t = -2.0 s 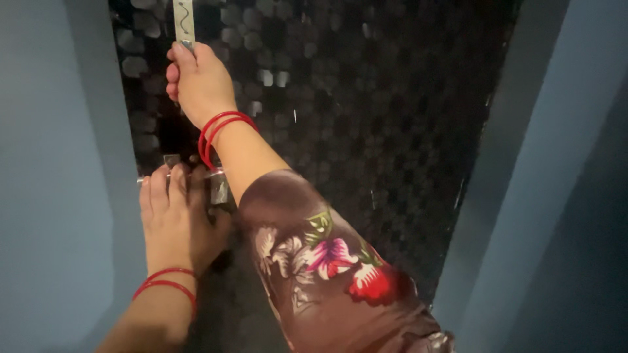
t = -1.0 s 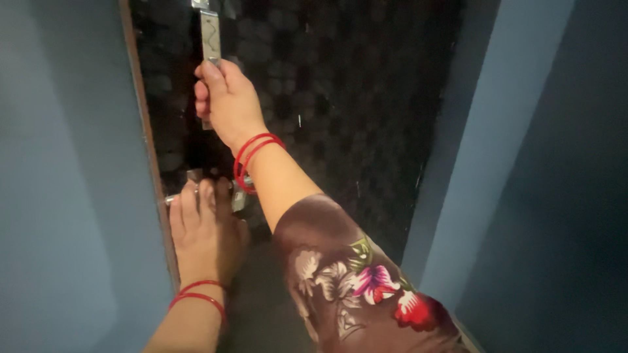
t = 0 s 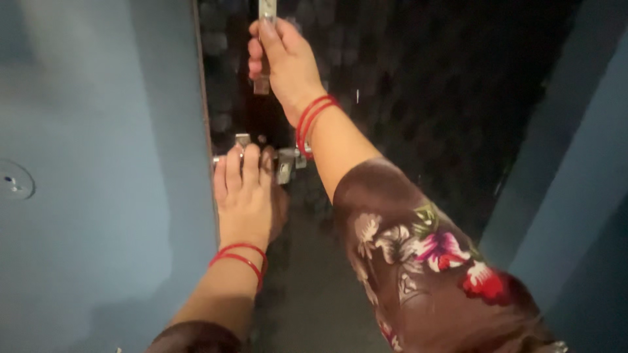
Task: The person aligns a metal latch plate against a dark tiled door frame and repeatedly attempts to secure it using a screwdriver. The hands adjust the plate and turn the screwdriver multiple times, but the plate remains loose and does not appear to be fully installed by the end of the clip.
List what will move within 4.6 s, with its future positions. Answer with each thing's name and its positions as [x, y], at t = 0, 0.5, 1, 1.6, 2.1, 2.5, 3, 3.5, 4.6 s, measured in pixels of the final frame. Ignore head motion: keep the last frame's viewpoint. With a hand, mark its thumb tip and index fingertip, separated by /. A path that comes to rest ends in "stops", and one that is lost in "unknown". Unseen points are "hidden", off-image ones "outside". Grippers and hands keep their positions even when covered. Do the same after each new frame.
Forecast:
black patterned door with metal handle and bolt: [373, 127] [386, 118] [387, 112] [374, 125] [350, 115] [345, 105] [352, 111] [367, 94] [351, 116]
left hand: [271, 184]/[266, 152] [285, 181]/[278, 140] [290, 183]/[275, 140] [283, 190]/[265, 146] [275, 194]/[262, 157] [271, 196]/[257, 159] [270, 192]/[260, 154] [284, 189]/[267, 138] [267, 193]/[256, 147]

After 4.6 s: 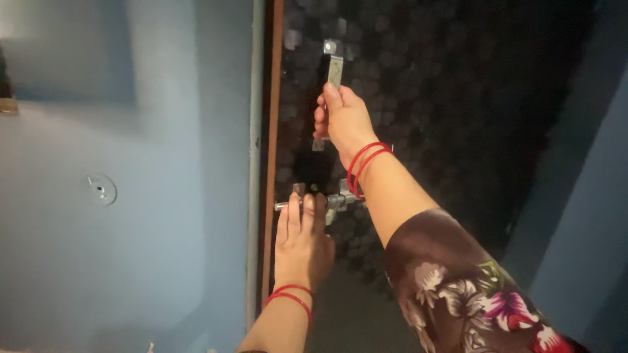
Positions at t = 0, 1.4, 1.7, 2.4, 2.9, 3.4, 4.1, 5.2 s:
black patterned door with metal handle and bolt: [407, 175] [409, 161] [410, 150] [406, 175] [394, 175] [400, 177] [404, 180] [415, 182]
left hand: [321, 235]/[317, 195] [329, 217]/[330, 175] [334, 222]/[329, 178] [322, 232]/[314, 190] [317, 223]/[311, 190] [320, 230]/[313, 191] [317, 236]/[310, 192] [321, 234]/[317, 190]

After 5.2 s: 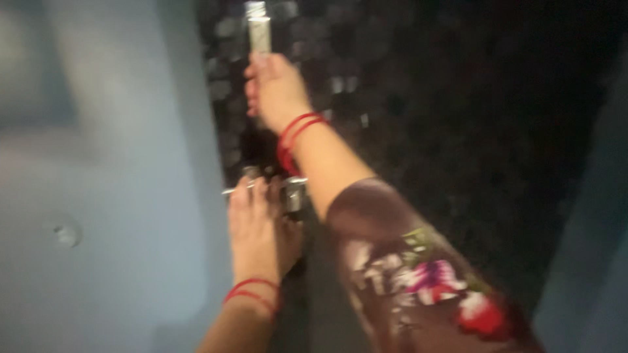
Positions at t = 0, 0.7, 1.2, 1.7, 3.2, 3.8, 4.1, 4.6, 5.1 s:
black patterned door with metal handle and bolt: [383, 152] [376, 149] [355, 145] [364, 149] [365, 147] [351, 146] [355, 145] [368, 147] [376, 147]
left hand: [288, 221]/[274, 174] [289, 222]/[269, 177] [279, 222]/[265, 177] [283, 223]/[268, 178] [281, 218]/[265, 174] [276, 221]/[261, 176] [279, 224]/[263, 177] [279, 221]/[264, 175] [289, 220]/[263, 171]

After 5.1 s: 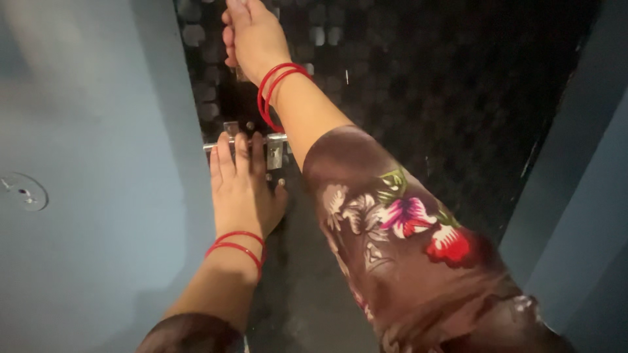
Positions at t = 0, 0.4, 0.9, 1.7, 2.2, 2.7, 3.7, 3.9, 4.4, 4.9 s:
black patterned door with metal handle and bolt: [367, 110] [364, 107] [327, 99] [313, 96] [353, 95] [367, 100] [331, 88] [328, 90] [341, 99] [353, 103]
left hand: [279, 183]/[253, 132] [274, 184]/[253, 133] [256, 170]/[249, 137] [250, 165]/[240, 141] [270, 177]/[245, 130] [279, 177]/[250, 124] [254, 155]/[239, 124] [254, 161]/[239, 127] [252, 164]/[237, 143] [256, 165]/[235, 137]
right hand: outside/[227, 23] [234, 0]/[230, 19] [234, 9]/[229, 29] [222, 3]/[216, 27] outside/[222, 12] outside/[229, 11] outside/[223, 17] outside/[222, 16] outside/[201, 18] outside/[194, 18]

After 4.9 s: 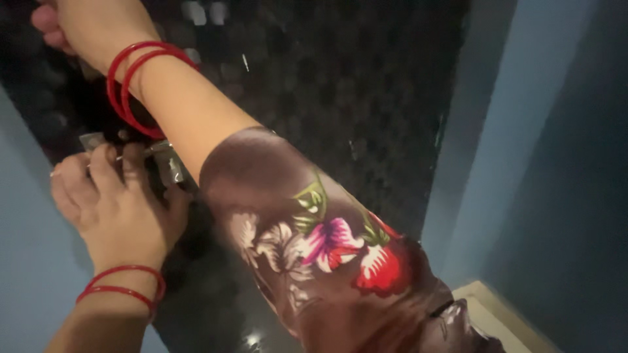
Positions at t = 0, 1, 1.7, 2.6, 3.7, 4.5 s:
black patterned door with metal handle and bolt: [275, 100] [269, 99] [232, 86] [270, 101] [257, 97] [246, 104]
left hand: [169, 186]/[134, 158] [170, 187]/[135, 144] [152, 182]/[131, 144] [163, 188]/[130, 145] [148, 183]/[124, 142] [135, 166]/[103, 151]
right hand: outside/[46, 5] outside/[75, 11] outside/[68, 3] outside/[58, 6] outside/[53, 11] outside

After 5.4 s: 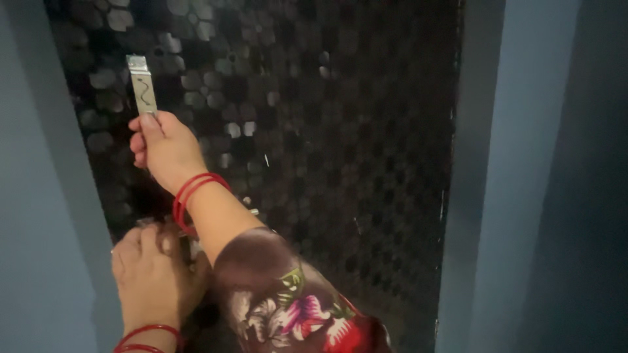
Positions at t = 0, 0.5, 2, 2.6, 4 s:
black patterned door with metal handle and bolt: [289, 188] [272, 185] [264, 192] [275, 187] [206, 187]
left hand: [197, 249]/[179, 225] [191, 243]/[168, 224] [177, 254]/[157, 226] [178, 261]/[153, 229] [168, 268]/[148, 238]
right hand: [144, 116]/[131, 126] [150, 123]/[137, 135] [130, 115]/[119, 129] [129, 109]/[117, 118] [105, 94]/[99, 114]

